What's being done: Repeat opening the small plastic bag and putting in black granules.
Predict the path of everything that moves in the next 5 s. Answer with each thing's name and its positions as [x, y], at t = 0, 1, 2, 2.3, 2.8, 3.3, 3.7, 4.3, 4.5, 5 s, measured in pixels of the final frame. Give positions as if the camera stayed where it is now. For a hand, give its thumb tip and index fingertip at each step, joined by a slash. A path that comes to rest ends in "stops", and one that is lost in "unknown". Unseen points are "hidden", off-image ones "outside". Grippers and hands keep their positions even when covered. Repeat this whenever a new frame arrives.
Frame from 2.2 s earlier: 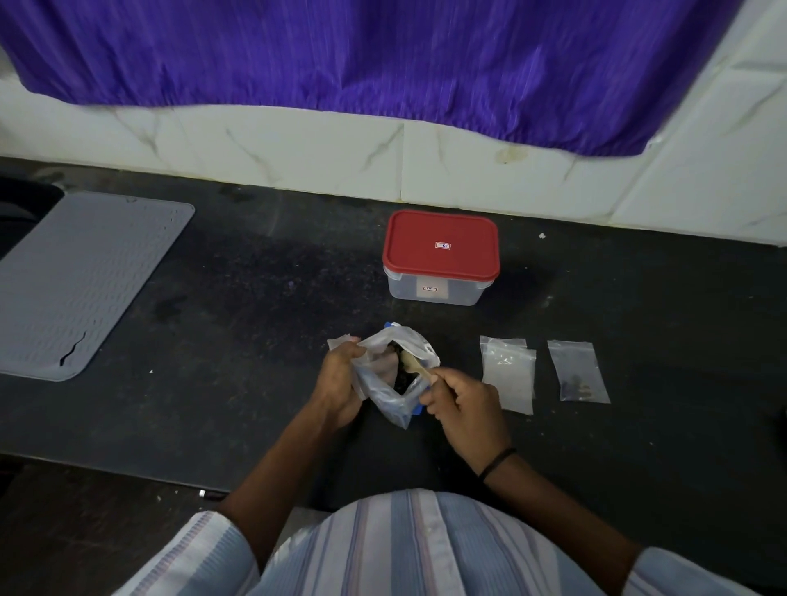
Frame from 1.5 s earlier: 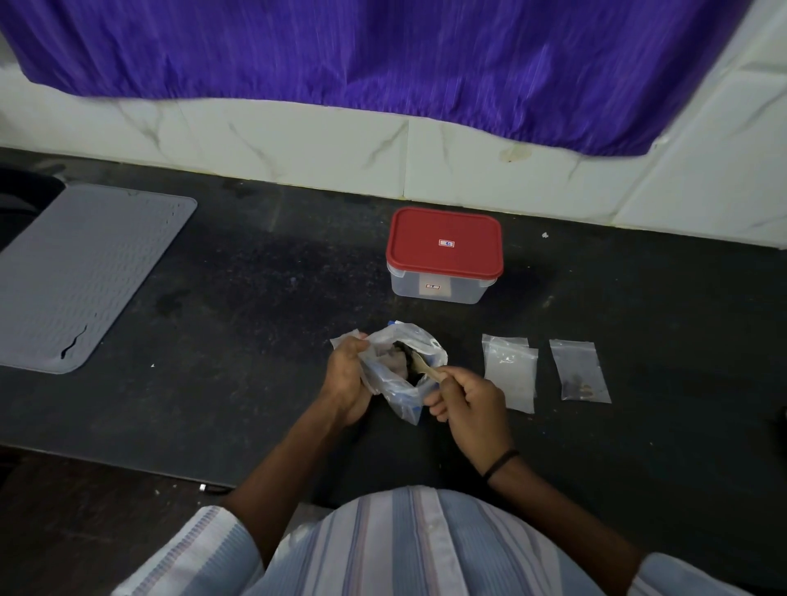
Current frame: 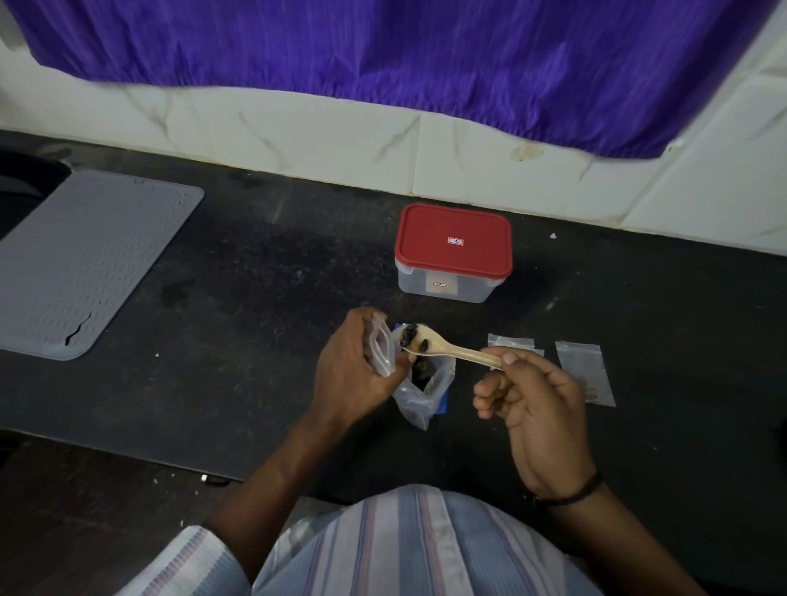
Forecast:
wooden spoon: [453, 350] [447, 357] [449, 380] stops
small clear zip bag: [381, 348] [370, 345] [463, 373] [535, 375] [583, 370] [584, 372] [595, 374] stops
small clear zip bag: [521, 351] [521, 351] [521, 351] [521, 351] [521, 351] [521, 351] [521, 351] [515, 377] [514, 376] [531, 364]
left hand: [412, 352]/[385, 325] [410, 356]/[369, 324] [449, 339]/[452, 341] [526, 341]/[532, 348] [572, 344]/[575, 354] [580, 350]/[574, 355] [522, 333]/[519, 330] [510, 344]/[505, 347] [508, 355]/[503, 353] [525, 330]/[511, 333]
right hand: [507, 358]/[483, 354] [476, 379]/[463, 363] [488, 365]/[480, 370] [580, 354]/[565, 358] [622, 341]/[607, 355] [609, 357]/[608, 358] [544, 362]/[545, 361] [522, 379]/[521, 352] [519, 379]/[516, 357] [535, 358]/[529, 359]

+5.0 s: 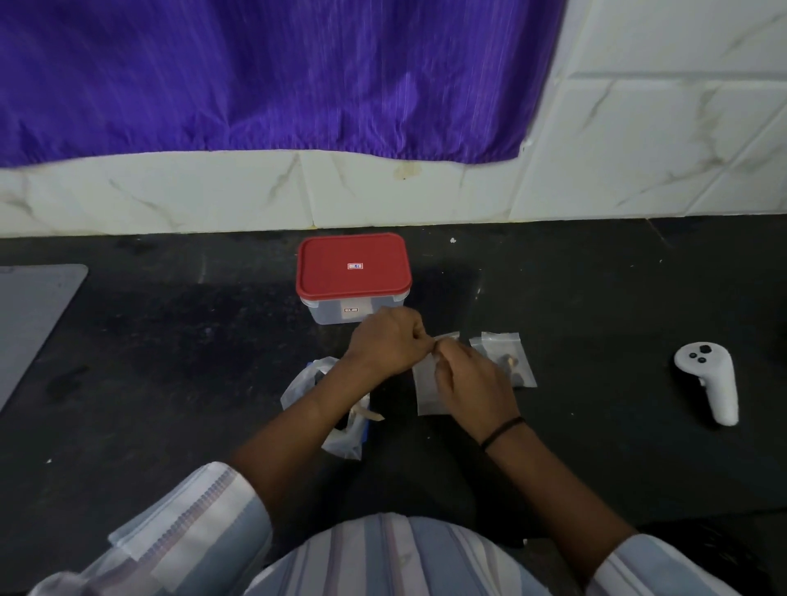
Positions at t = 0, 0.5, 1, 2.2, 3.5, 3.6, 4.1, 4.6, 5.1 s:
wooden spoon: [368, 414] [368, 414] [368, 414] [351, 407] [355, 398] [356, 399] [355, 400] [369, 399] [344, 369]
large plastic bag of black granules: [325, 403] [325, 403] [325, 403] [325, 403] [326, 409] [326, 409] [320, 407] [317, 408] [307, 420]
small clear zip bag: [434, 369] [372, 339] [297, 385] [264, 402] [296, 373] [299, 370] [279, 371] [275, 377] [291, 382]
left hand: [430, 337]/[419, 342] [392, 341]/[378, 325] [333, 383]/[335, 335] [296, 376]/[280, 375] [320, 384]/[303, 361] [320, 385]/[306, 360] [307, 381]/[296, 364] [310, 378]/[288, 352] [324, 384]/[305, 347]
right hand: [443, 360]/[438, 363] [395, 342]/[378, 339] [302, 372]/[306, 384] [362, 460]/[358, 402] [372, 397]/[360, 398] [372, 396]/[361, 399] [374, 395]/[361, 401] [399, 394]/[384, 400] [386, 359]/[367, 367]

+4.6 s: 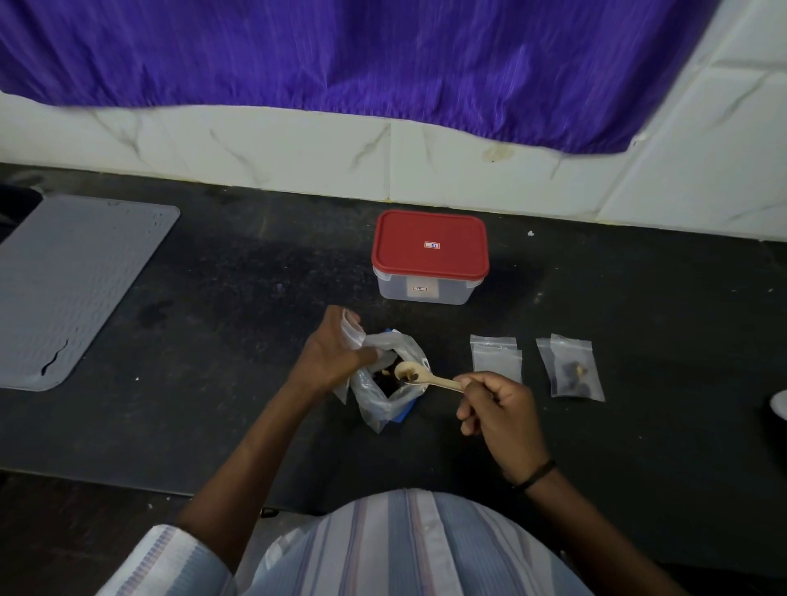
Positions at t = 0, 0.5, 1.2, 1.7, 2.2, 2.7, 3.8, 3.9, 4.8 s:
wooden spoon: [437, 381] [426, 347] [392, 356] [419, 376] [417, 374] [421, 371] [436, 377] [436, 367] [377, 371]
small clear zip bag: [350, 342] [374, 349] [370, 348] [349, 344] [351, 345] [343, 343] [330, 346] [329, 346] [362, 362]
left hand: [377, 349]/[359, 320] [394, 357]/[382, 318] [390, 357]/[377, 328] [374, 350]/[352, 334] [371, 349]/[362, 340] [367, 341]/[359, 338] [366, 343]/[337, 335] [361, 343]/[333, 331] [388, 371]/[372, 338]
right hand: [466, 382]/[451, 385] [469, 345]/[450, 349] [440, 372]/[410, 355] [428, 380]/[424, 379] [424, 377]/[418, 381] [437, 373]/[422, 368] [473, 379]/[455, 377] [476, 371]/[457, 368] [410, 395]/[388, 375]

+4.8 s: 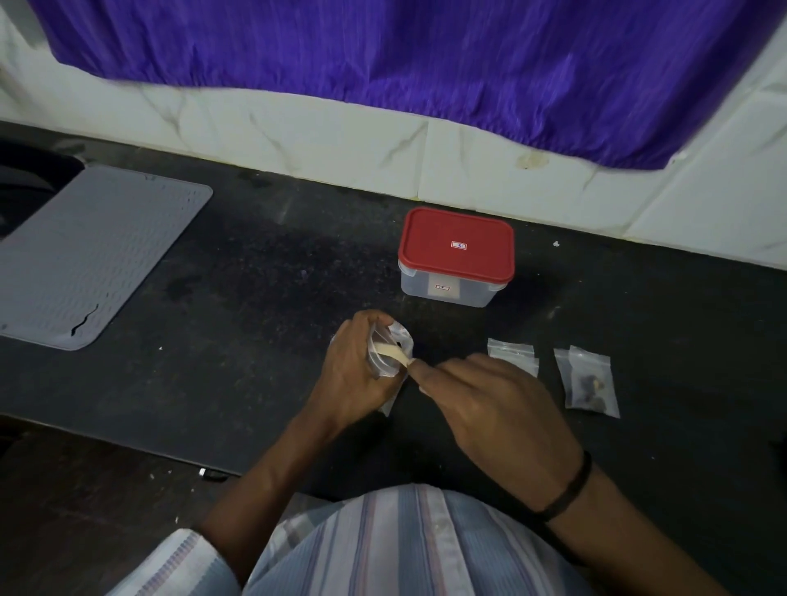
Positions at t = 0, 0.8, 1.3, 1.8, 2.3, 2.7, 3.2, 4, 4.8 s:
wooden spoon: [405, 359] [408, 367] [423, 374] [426, 378] [435, 379] [443, 379] [443, 354] [427, 343] [410, 352]
large plastic bag of black granules: [396, 369] [391, 370] [405, 361] [407, 360] [409, 361] [402, 348] stops
small clear zip bag: [385, 351] [357, 350] [370, 333] [365, 345] [371, 345] [356, 337] [391, 348] [375, 347] [394, 345]
left hand: [409, 363]/[397, 329] [378, 355]/[348, 336] [392, 336]/[366, 320] [393, 358]/[393, 335] [388, 346]/[368, 334] [394, 342]/[364, 336] [409, 358]/[412, 328] [413, 355]/[388, 328] [430, 357]/[386, 326]
right hand: [435, 386]/[412, 365] [413, 353]/[420, 364] [426, 370]/[431, 380] [435, 377]/[424, 381] [451, 379]/[439, 373] [478, 379]/[460, 378] [487, 350]/[469, 350] [461, 359]/[447, 342] [422, 360]/[414, 345]

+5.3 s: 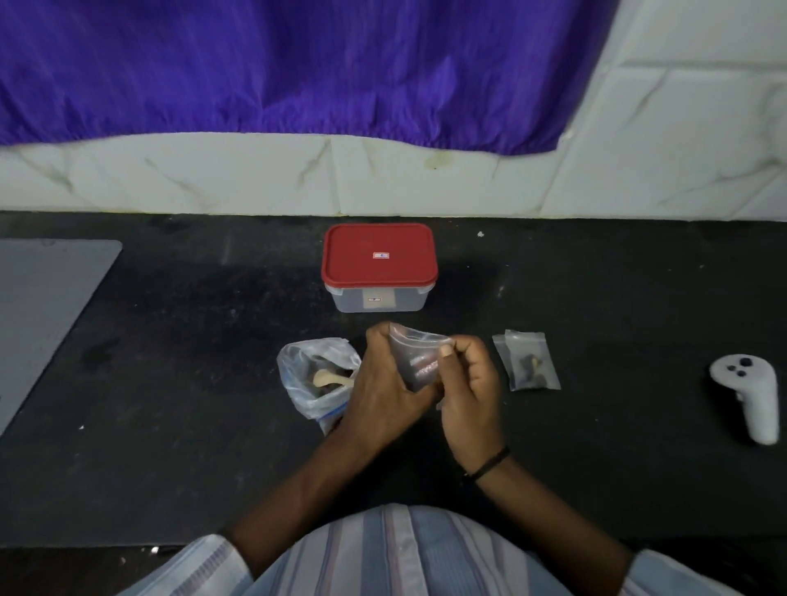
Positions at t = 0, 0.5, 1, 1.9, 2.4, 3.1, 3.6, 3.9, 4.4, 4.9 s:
small clear zip bag: [421, 358] [495, 368] [531, 363] [541, 371] stops
small clear zip bag: [394, 369] [394, 369] [394, 369] [507, 372] [500, 392] [365, 343] [276, 380] [255, 379] [218, 355] [241, 362]
left hand: [449, 374]/[406, 334] [484, 336]/[486, 347] [525, 337]/[517, 350] [446, 350]/[441, 349] [450, 357]/[451, 358] [395, 363]/[389, 370] [386, 371]/[380, 314] [348, 371]/[349, 331] [279, 354]/[260, 348] [304, 367]/[269, 363]
right hand: [447, 346]/[436, 351] [523, 344]/[507, 349] [559, 339]/[553, 350] [456, 383]/[453, 366] [467, 371]/[464, 371] [404, 338]/[402, 359] [360, 356]/[351, 362] [324, 360]/[327, 369] [339, 378]/[347, 335] [348, 378]/[351, 378]

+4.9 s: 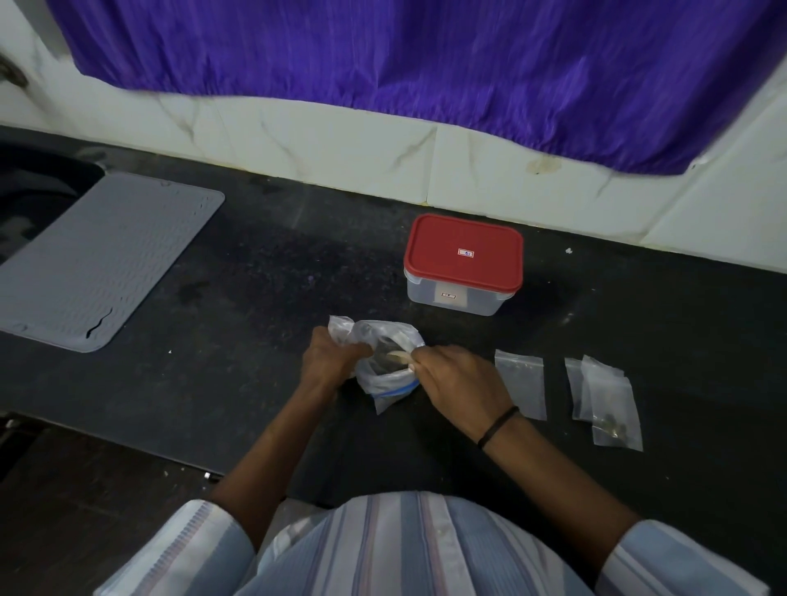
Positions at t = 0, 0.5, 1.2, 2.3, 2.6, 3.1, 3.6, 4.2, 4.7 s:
wooden spoon: [406, 359] [424, 364] [431, 369] [445, 351] [400, 364] [425, 360] [400, 343] [421, 360] [423, 369]
large plastic bag of black granules: [387, 364] [407, 358] [408, 362] [425, 352] [425, 352] [382, 348] [376, 347] [409, 357] [412, 361]
small clear zip bag: [341, 329] [383, 315] [369, 323] [399, 342] [394, 352] [343, 321] [329, 319] [380, 319] [367, 326]
left hand: [371, 346]/[339, 334] [389, 334]/[377, 316] [405, 349]/[387, 328] [427, 356]/[416, 319] [415, 368]/[401, 320] [369, 329]/[341, 314] [353, 326]/[327, 317] [384, 327]/[371, 312] [389, 345]/[379, 328]
right hand: [416, 368]/[419, 369] [427, 367]/[432, 373] [447, 366]/[435, 370] [467, 338]/[453, 354] [411, 393]/[410, 385] [433, 360]/[432, 366] [408, 341]/[410, 345] [427, 361]/[432, 361] [435, 366]/[425, 372]

